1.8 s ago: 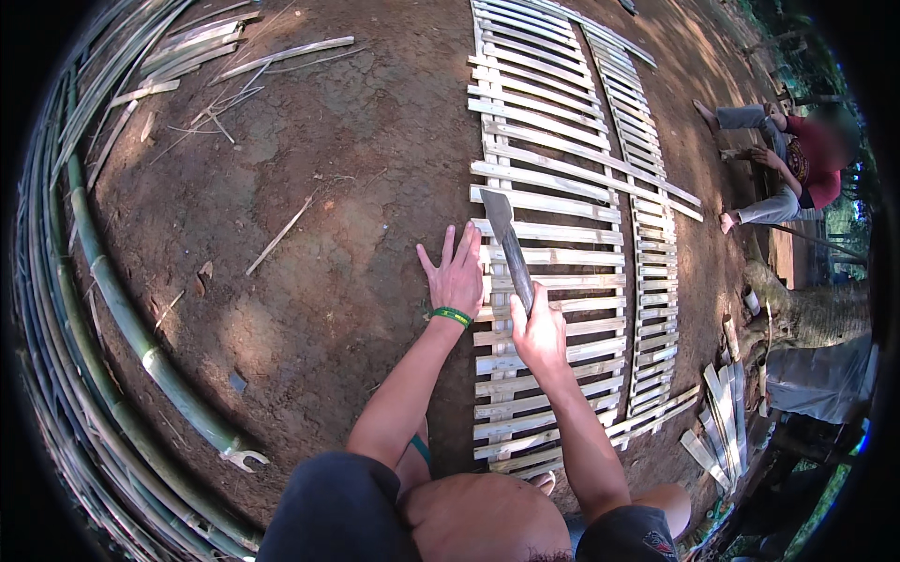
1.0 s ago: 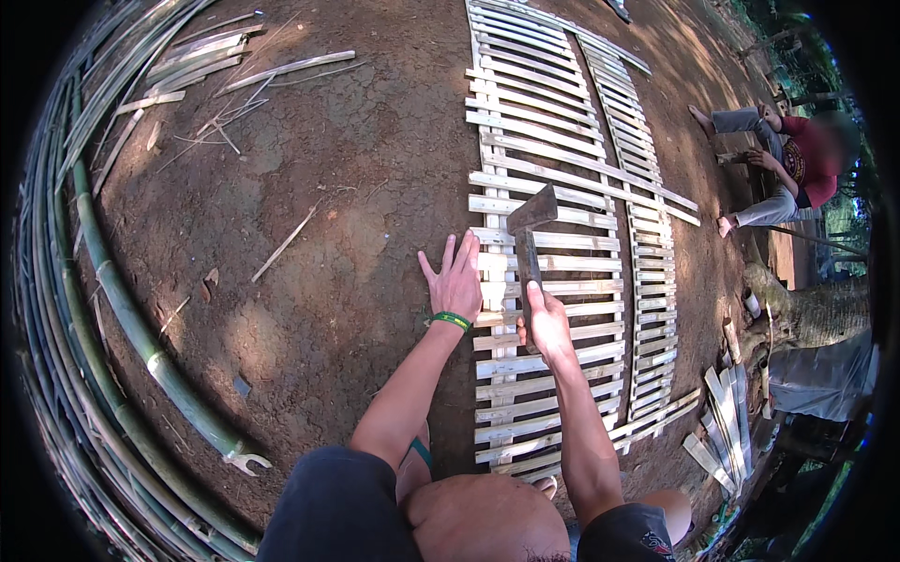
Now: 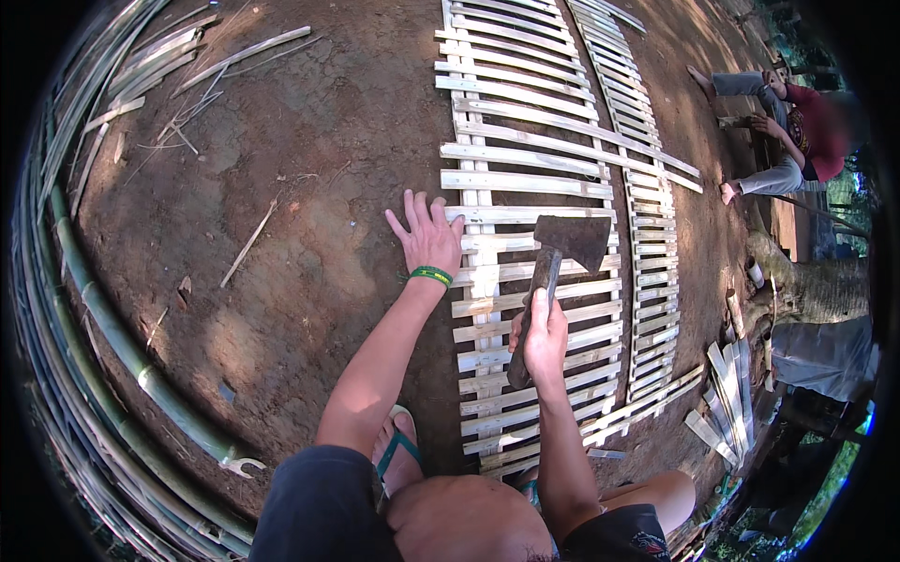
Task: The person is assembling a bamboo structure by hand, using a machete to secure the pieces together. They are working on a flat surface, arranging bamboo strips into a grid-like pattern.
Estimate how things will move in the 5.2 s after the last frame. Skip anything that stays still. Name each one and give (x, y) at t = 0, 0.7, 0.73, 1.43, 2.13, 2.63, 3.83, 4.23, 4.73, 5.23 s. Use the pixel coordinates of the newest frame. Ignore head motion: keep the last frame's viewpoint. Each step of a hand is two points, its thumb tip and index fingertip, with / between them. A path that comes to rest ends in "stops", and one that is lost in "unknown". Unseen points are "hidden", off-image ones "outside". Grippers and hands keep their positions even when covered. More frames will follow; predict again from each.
hatchet with wooden handle: (547, 274) (526, 274) (529, 272) (518, 211) (509, 212) (546, 198) (486, 181) (522, 187) (509, 212) (623, 294)
left hand: (460, 220)/(439, 201) (463, 222)/(440, 204) (463, 223)/(440, 203) (466, 223)/(456, 188) (462, 224)/(453, 189) unknown
right hand: (537, 290)/(520, 311) (532, 287)/(501, 306) (533, 283)/(504, 303) (529, 219)/(513, 248) (529, 219)/(498, 242) (557, 212)/(517, 229) (490, 216)/(506, 233) (525, 213)/(512, 240) (515, 229)/(504, 258) (612, 304)/(619, 320)

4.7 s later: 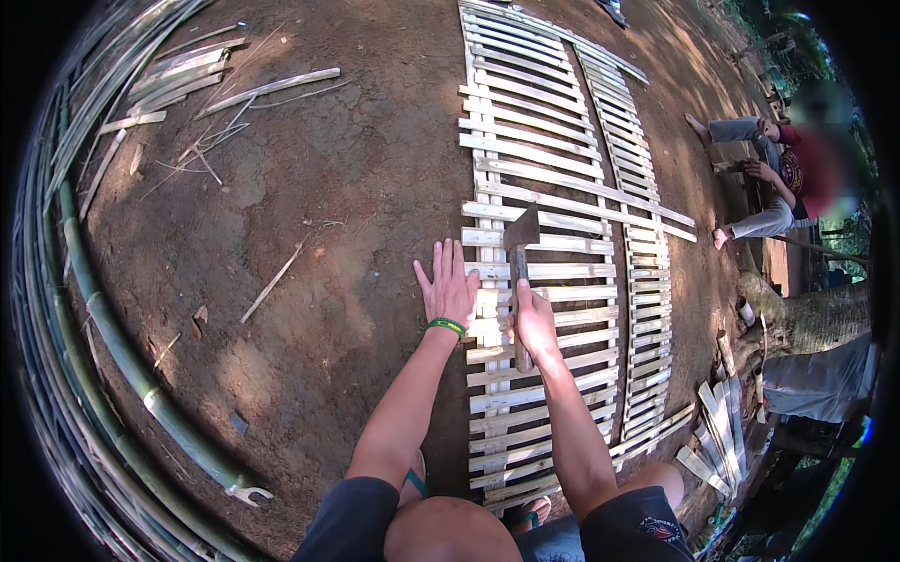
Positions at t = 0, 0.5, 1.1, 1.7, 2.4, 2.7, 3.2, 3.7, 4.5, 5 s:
hatchet with wooden handle: (519, 267) (618, 338) (620, 360) (620, 360) (618, 351) (593, 360) (600, 338) (594, 320) (513, 260) (512, 252)
left hand: (471, 275)/(451, 244) (467, 266)/(448, 253) (475, 268)/(446, 240) (481, 296)/(458, 269) (504, 337)/(474, 281) (485, 364)/(474, 285) (462, 344)/(469, 288) (511, 294)/(495, 247) (497, 323)/(464, 290) (475, 275)/(456, 240)
right hand: (522, 281)/(510, 307) (607, 347)/(613, 361) (524, 362)/(548, 336) (514, 376)/(539, 354) (603, 377)/(609, 382) (579, 371)/(573, 386) (590, 361)/(590, 383) (606, 353)/(604, 354) (510, 290)/(515, 284) (509, 281)/(513, 289)

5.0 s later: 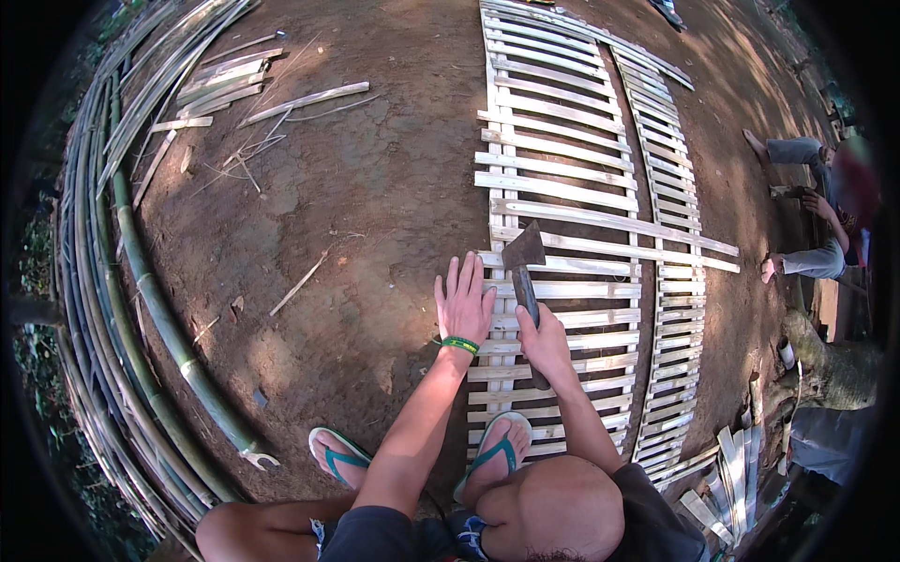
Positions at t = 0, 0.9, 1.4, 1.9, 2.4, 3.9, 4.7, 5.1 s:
hatchet with wooden handle: (523, 284) (541, 302) (559, 293) (546, 288) (530, 292) (544, 269) (526, 250) (543, 249)
right hand: (522, 310)/(528, 317) (555, 300)/(533, 318) (552, 296)/(532, 315) (547, 295)/(531, 315) (531, 302)/(525, 321) (532, 301)/(541, 312) (519, 274)/(536, 264) (533, 269)/(546, 272)

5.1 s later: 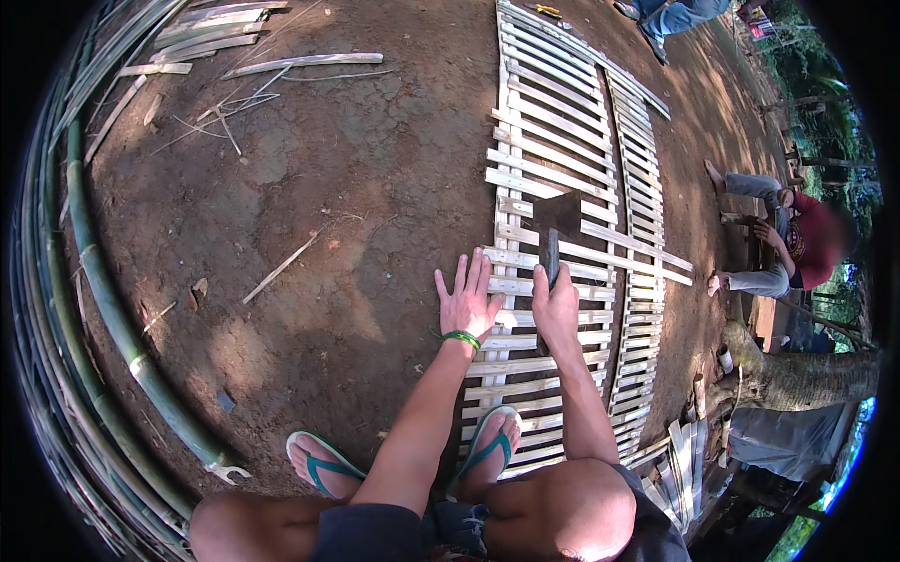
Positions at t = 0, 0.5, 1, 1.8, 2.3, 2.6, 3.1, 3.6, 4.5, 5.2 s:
hatchet with wooden handle: (550, 250) (561, 275) (570, 327) (593, 314) stops
left hand: (499, 297)/(484, 255) (501, 299)/(482, 256) (496, 301)/(477, 258) (463, 350)/(450, 319) (445, 320)/(443, 286) (421, 268)/(420, 238) (449, 252)/(448, 243) (473, 227)/(490, 259) (485, 261)/(473, 226) (479, 200)/(471, 200)
right hand: (539, 268)/(546, 273) (552, 284)/(545, 299) (566, 328)/(552, 338) (483, 376)/(510, 349) (472, 368)/(505, 333) (488, 293)/(523, 274) (498, 301)/(521, 289) (507, 299)/(528, 287) (517, 297)/(533, 288) (521, 295)/(536, 287)

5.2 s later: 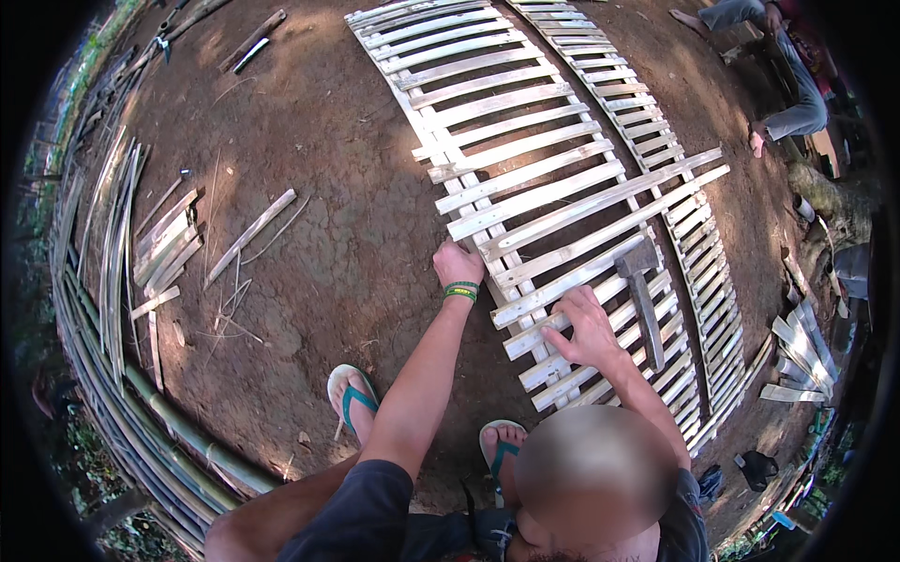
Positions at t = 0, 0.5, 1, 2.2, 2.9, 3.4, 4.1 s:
hatchet with wooden handle: (641, 294) (641, 294) (641, 294) (641, 294) (629, 284) (617, 297) (611, 317)
left hand: (469, 243)/(462, 246) (479, 260)/(476, 265) (458, 235)/(463, 237) (460, 240)/(444, 242) (497, 316)/(493, 283) (503, 311)/(489, 301) (503, 307)/(491, 300)
right hand: (547, 331)/(558, 312) (541, 327)/(553, 312) (545, 327)/(555, 312) (631, 328)/(648, 314) (618, 305)/(639, 293) (608, 312)/(624, 315) (593, 323)/(606, 332)

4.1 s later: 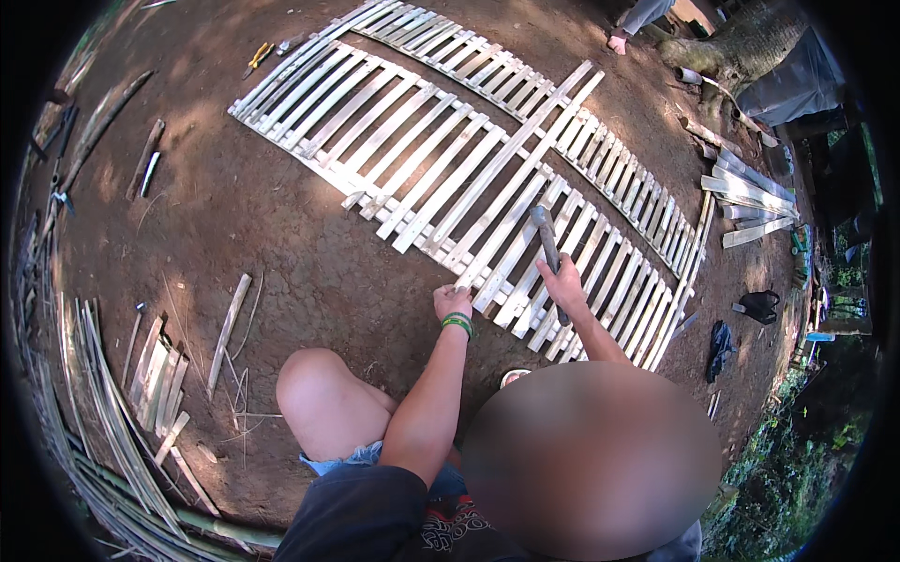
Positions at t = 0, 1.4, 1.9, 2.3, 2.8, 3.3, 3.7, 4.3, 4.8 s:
hatchet with wooden handle: (548, 247) (508, 250) (509, 256) (502, 258) (510, 265) (502, 279) (498, 269) (490, 252) (473, 239)
right hand: (539, 259)/(554, 261) (534, 282)/(527, 257) (526, 279)/(521, 254) (515, 277)/(513, 255) (515, 267)/(517, 275) (507, 282)/(512, 286) (509, 281)/(512, 267) (496, 260)/(498, 246) (483, 243)/(485, 244)

